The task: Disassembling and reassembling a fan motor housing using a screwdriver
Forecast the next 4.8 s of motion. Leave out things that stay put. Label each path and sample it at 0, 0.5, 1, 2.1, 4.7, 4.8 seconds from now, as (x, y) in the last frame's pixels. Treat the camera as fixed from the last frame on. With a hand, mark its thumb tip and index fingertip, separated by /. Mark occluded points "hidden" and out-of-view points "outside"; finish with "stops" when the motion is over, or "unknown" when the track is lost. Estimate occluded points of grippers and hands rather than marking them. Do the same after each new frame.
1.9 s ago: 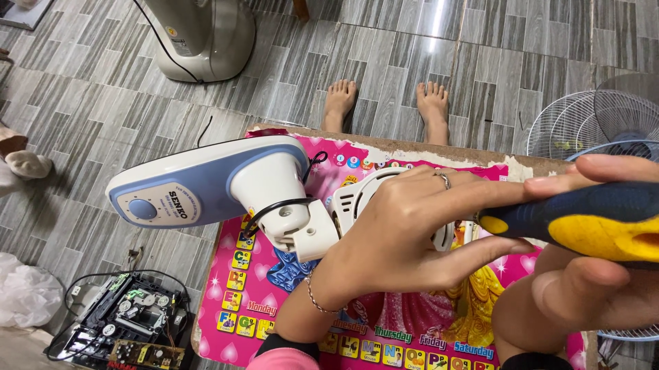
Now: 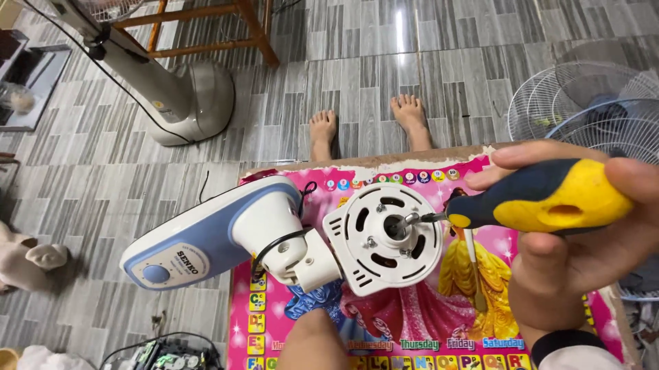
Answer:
yellow and black screwdriver: (530, 200) (520, 197) (538, 247) (501, 245) (521, 231) (528, 234)
right hand: (532, 238)/(616, 166) (523, 236)/(604, 161) (539, 258)/(541, 189) (537, 264)/(485, 214) (555, 245)/(504, 193) (559, 253)/(507, 195)

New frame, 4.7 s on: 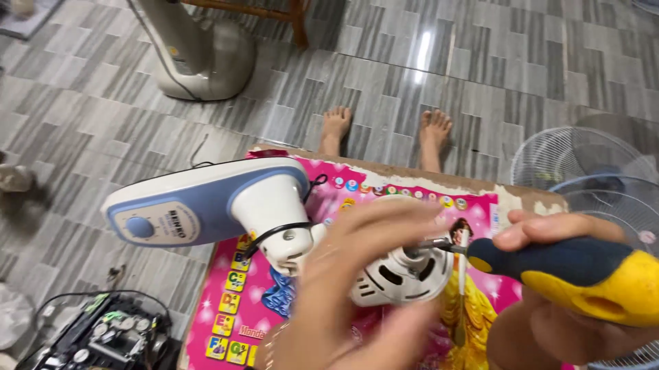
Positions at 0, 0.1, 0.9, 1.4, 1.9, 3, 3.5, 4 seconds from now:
yellow and black screwdriver: (556, 269) (561, 273) (563, 262) (561, 296) (544, 275) (509, 243) hidden hidden
right hand: (594, 289)/(543, 228) (596, 299)/(545, 231) (539, 280)/(577, 218) (607, 318)/(564, 250) (522, 289)/(547, 230) (587, 258)/(613, 250) unknown

